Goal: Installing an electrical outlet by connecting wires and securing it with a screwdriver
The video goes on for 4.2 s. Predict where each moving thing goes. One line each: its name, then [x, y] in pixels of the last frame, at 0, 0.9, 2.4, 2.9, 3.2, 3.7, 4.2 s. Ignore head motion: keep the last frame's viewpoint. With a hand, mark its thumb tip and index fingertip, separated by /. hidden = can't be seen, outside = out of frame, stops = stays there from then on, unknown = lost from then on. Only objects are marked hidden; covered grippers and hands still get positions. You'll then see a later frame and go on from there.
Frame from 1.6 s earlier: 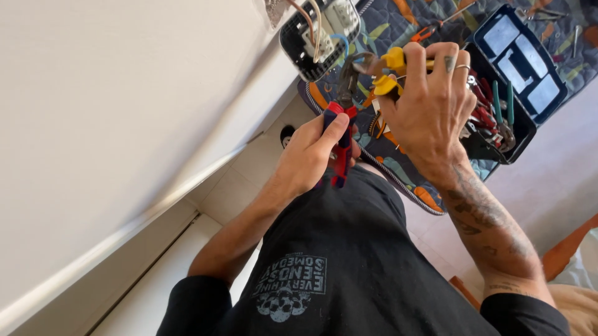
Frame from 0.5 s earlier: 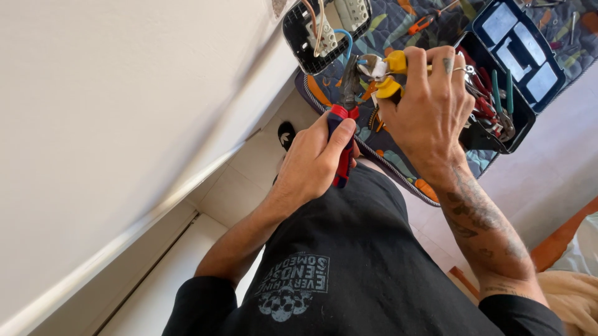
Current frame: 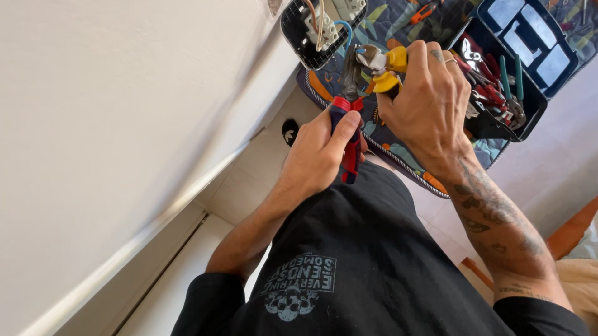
red and navy pliers: [348, 114] [344, 120] [344, 124] [340, 130] [341, 123] stops
yellow-handled diagonal cutters: [391, 71] [380, 76] [409, 79] [395, 103] [408, 83] [413, 91] [421, 82]
blue wire: [350, 31] [354, 34] [358, 38] [362, 48] [359, 40] stops
left hand: [354, 114]/[357, 130] [340, 111]/[362, 136] [353, 126]/[355, 139] [347, 135]/[349, 152] [350, 133]/[343, 136] [348, 132]/[347, 144] [351, 133]/[341, 133]
right hand: [383, 82]/[413, 66] [367, 92]/[379, 76] [388, 82]/[396, 74] [366, 72]/[374, 65] [370, 75]/[381, 69] [383, 63]/[397, 51] [376, 79]/[386, 74]

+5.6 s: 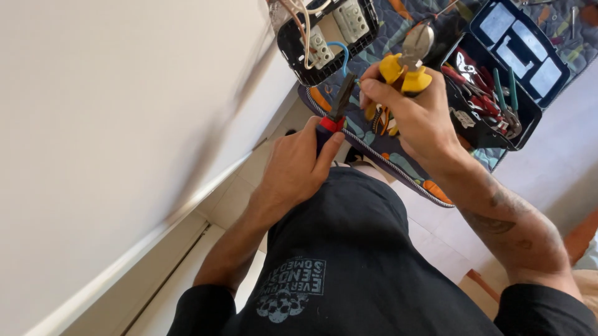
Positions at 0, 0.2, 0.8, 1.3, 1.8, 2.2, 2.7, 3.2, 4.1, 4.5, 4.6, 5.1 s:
red and navy pliers: [330, 127] [328, 129] [333, 133] [344, 156] [340, 111] [315, 92] [314, 93] [355, 106] [362, 97] [359, 97] stops
yellow-handled diagonal cutters: [404, 76] [403, 78] [409, 79] [408, 40] [424, 30] [406, 54] [386, 47] [393, 47] [406, 46] [400, 54] [406, 51] [428, 83]
blue wire: [346, 52] [348, 56] [351, 58] [381, 58] stops
white wire with free end: hidden hidden [292, 13] [292, 13] hidden hidden hidden [339, 37] [356, 33] [355, 33] [352, 30] [356, 17]
left hand: [340, 135]/[326, 133] [339, 137]/[323, 133] [343, 142]/[336, 143] [355, 163]/[354, 160] [361, 120]/[338, 141] [334, 102]/[319, 140] [332, 102]/[313, 133] [375, 116]/[355, 144] [379, 108]/[351, 129] [374, 109]/[349, 127] [370, 108]/[346, 129] [369, 107]/[347, 129]
right hand: [366, 84]/[363, 81] [370, 88]/[367, 86] [367, 87]/[365, 81] [369, 48]/[368, 42] [393, 45]/[402, 44] [385, 74]/[386, 73] [369, 57]/[387, 50] [373, 60]/[386, 34] [383, 47]/[408, 42] [378, 59]/[399, 57] [382, 66]/[396, 66] [418, 96]/[428, 97]

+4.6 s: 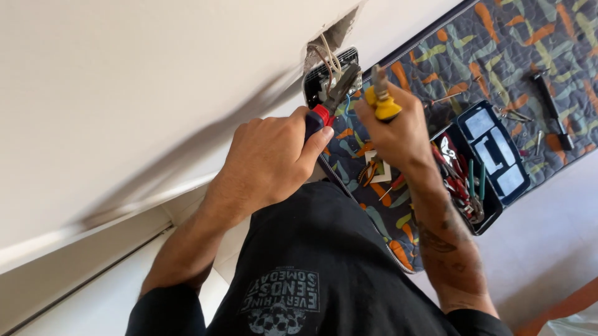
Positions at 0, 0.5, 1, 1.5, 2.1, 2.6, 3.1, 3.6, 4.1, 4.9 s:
red and navy pliers: [319, 117] [319, 117] [323, 116] [326, 119] [320, 120] [318, 119] [324, 118] [327, 118] stops
yellow-handled diagonal cutters: [382, 101] [398, 142] [392, 83] [385, 85] [387, 84] [385, 80] [382, 83] [386, 81] stops
white wire with free end: [330, 49] [336, 38] [340, 36] [336, 38] [336, 38] [334, 37] [343, 36] stops
left hand: [330, 131]/[303, 145] [328, 129]/[304, 145] [332, 126]/[313, 142] [335, 127]/[320, 140] [331, 124]/[321, 143] [327, 124]/[321, 140] [336, 125]/[326, 138] [337, 123]/[330, 129] [340, 125]/[332, 134] [339, 123]/[328, 139]
right hand: [358, 105]/[371, 111] [386, 151]/[394, 155] [383, 93]/[411, 67] [376, 93]/[397, 75] [373, 87]/[397, 73] [377, 85]/[397, 69] [367, 87]/[391, 71] [374, 90]/[399, 70] [378, 88]/[402, 69] [381, 88]/[403, 69]

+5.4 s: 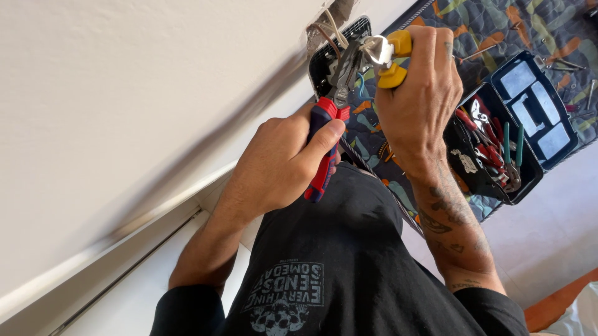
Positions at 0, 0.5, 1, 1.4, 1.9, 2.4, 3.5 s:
red and navy pliers: [330, 116] [330, 114] [338, 109] [340, 111] [338, 116] [334, 122] [313, 117]
yellow-handled diagonal cutters: [395, 60] [394, 61] [396, 50] [390, 55] [386, 64] [427, 40] [398, 77]
white wire with free end: [335, 26] [337, 26] [339, 18] [344, 19] [350, 26] [342, 28] [326, 34]
left hand: [340, 122]/[334, 135] [340, 120]/[336, 128] [342, 108]/[352, 126] [342, 108]/[355, 128] [336, 107]/[357, 137] [328, 114]/[353, 144] [325, 127]/[301, 125]
right hand: [385, 68]/[410, 45] [386, 67]/[408, 45] [391, 58]/[413, 46] [373, 48]/[395, 49] [366, 76]/[366, 71] [387, 49]/[383, 52] [359, 67]/[375, 67]

